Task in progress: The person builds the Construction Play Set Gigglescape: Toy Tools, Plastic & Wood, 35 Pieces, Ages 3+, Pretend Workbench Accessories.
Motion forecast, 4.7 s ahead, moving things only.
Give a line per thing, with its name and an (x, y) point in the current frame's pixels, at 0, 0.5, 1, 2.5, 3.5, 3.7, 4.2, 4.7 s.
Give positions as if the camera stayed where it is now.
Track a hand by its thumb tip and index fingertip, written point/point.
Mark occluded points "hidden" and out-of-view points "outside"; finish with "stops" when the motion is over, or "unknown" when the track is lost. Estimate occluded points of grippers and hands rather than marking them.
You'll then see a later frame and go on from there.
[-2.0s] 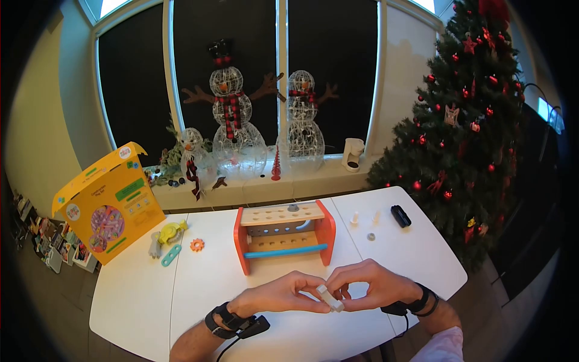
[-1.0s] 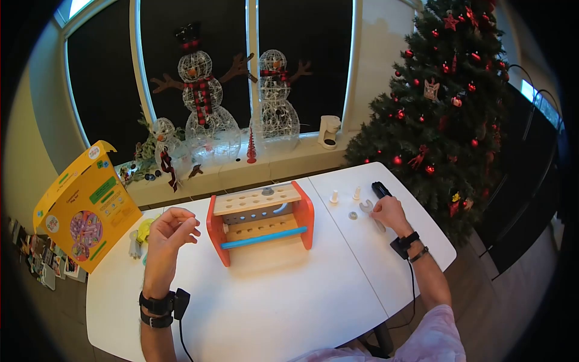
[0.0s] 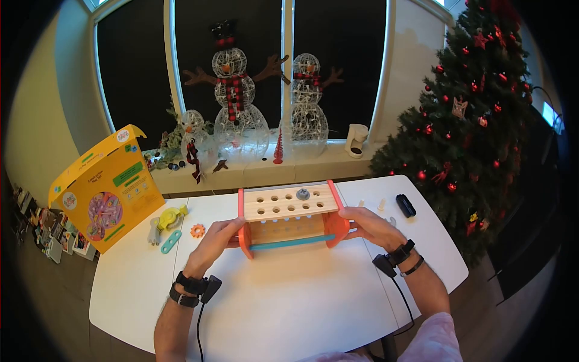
left hand: (240, 215)/(249, 225) (253, 251)/(248, 228) (254, 260)/(246, 229) stops
right hand: (341, 209)/(331, 214) (334, 240)/(329, 211) (331, 247)/(327, 214) stops

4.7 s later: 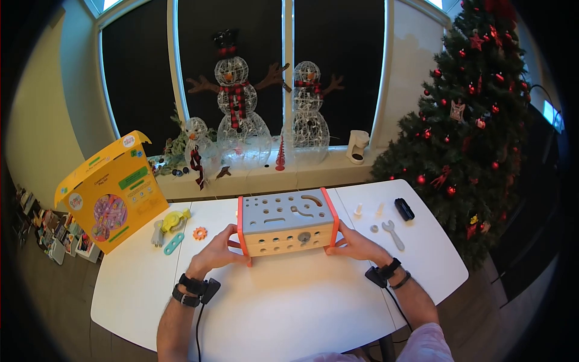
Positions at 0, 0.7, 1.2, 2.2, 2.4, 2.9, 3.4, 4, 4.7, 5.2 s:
orange toy gear: (200, 233) (200, 233) (200, 233) (200, 233) (200, 233) (203, 234) (242, 227) (273, 241) stops
white toy bolt: (380, 210) (380, 210) (381, 207) (382, 203) (381, 191) (366, 179) (336, 190) (286, 249) (277, 249) (277, 247)
left hand: (252, 259)/(246, 226) (251, 257)/(245, 226) (242, 256)/(240, 227) (187, 224)/(184, 219) (194, 231)/(189, 223) (202, 235)/(198, 228) (234, 229)/(233, 221) (265, 243)/(266, 235) (261, 243)/(257, 218) (264, 248)/(258, 218)
right hand: (328, 249)/(327, 221) (329, 250)/(327, 222) (361, 220)/(358, 208) (376, 203)/(380, 198) (377, 191)/(377, 189) (361, 183)/(363, 177) (337, 200)/(333, 182) (293, 259)/(283, 248) (280, 253)/(278, 224) (277, 251)/(280, 220)

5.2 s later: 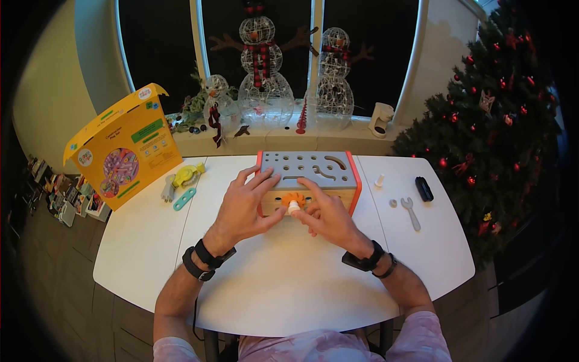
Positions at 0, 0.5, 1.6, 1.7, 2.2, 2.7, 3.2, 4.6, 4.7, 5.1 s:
white toy bolt: (379, 181) (379, 181) (379, 181) (379, 181) (384, 181) (384, 151) (357, 157) (345, 170) stops
left hand: (281, 207)/(277, 174) (281, 207)/(277, 174) (277, 208)/(277, 175) (277, 208)/(277, 175) (277, 208)/(278, 175) (277, 207)/(277, 175) (277, 207)/(278, 175) (285, 173)/(285, 160) stops
right hand: (295, 212)/(300, 179) (294, 209)/(299, 179) (394, 173)/(398, 172) (397, 178)/(399, 175) (389, 183)/(380, 178) (387, 152)/(385, 141) (360, 157)/(360, 147) (346, 165)/(349, 159) (342, 167)/(348, 160) (339, 164)/(360, 164)

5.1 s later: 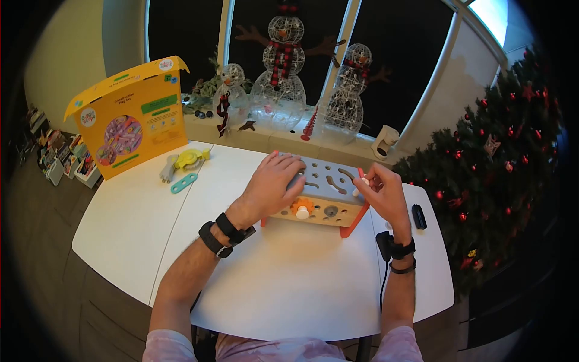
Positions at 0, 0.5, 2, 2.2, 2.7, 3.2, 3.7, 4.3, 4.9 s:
right hand: (354, 179)/(373, 183) (358, 178)/(371, 178) (352, 187)/(362, 179) (354, 185)/(363, 176) (353, 190)/(364, 184) (362, 194)/(361, 180) (353, 188)/(368, 185) (354, 187)/(370, 186) (342, 212)/(357, 164)

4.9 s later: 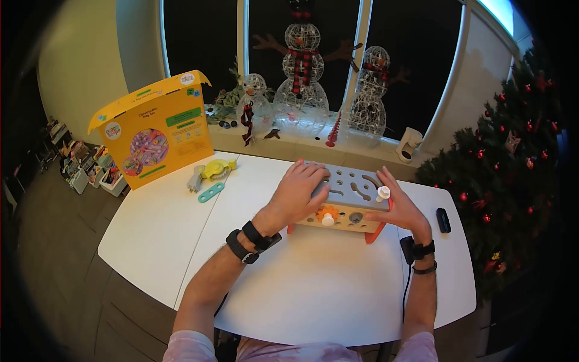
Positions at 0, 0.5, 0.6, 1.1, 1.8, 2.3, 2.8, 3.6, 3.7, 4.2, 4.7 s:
yellow and gray toy saw: (212, 171) (212, 171) (212, 171) (212, 170) (310, 140) (307, 151) (309, 152) (308, 156) (310, 157) (320, 165) (323, 169)
left hand: (325, 186)/(326, 173) (257, 159)/(244, 139) (228, 165)/(213, 148) (201, 179)/(189, 181) (311, 155)/(314, 147) (303, 163)/(308, 153) (308, 164)/(313, 156) (307, 170)/(310, 152) (307, 170)/(309, 155) (310, 175)/(306, 166) (310, 180)/(303, 175)

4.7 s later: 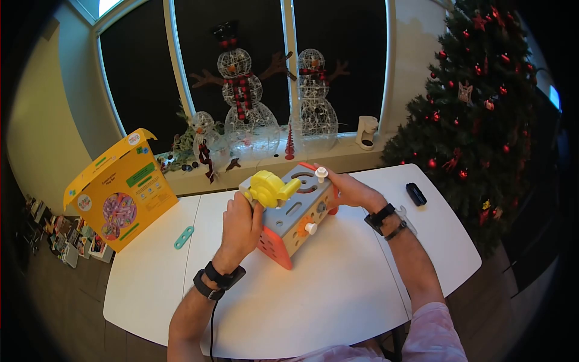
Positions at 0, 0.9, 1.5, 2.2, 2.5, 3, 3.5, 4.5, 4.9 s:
teal three-hole strip: (184, 237) (184, 237) (184, 237) (185, 235) (191, 230) (254, 223) (276, 219) stops
left hand: (259, 203)/(252, 200) (256, 197)/(250, 193) (258, 199)/(251, 190) (186, 246)/(175, 237) (191, 240)/(181, 233) (245, 235)/(242, 220) (268, 231)/(266, 213) (266, 226)/(262, 208) (220, 216)/(215, 206)
right hand: (328, 205)/(315, 165) (326, 202)/(313, 160) (325, 204)/(314, 164) (326, 203)/(313, 161) (325, 201)/(313, 162) (325, 204)/(313, 165) (325, 203)/(314, 164) (325, 206)/(314, 159) (374, 201)/(369, 182)

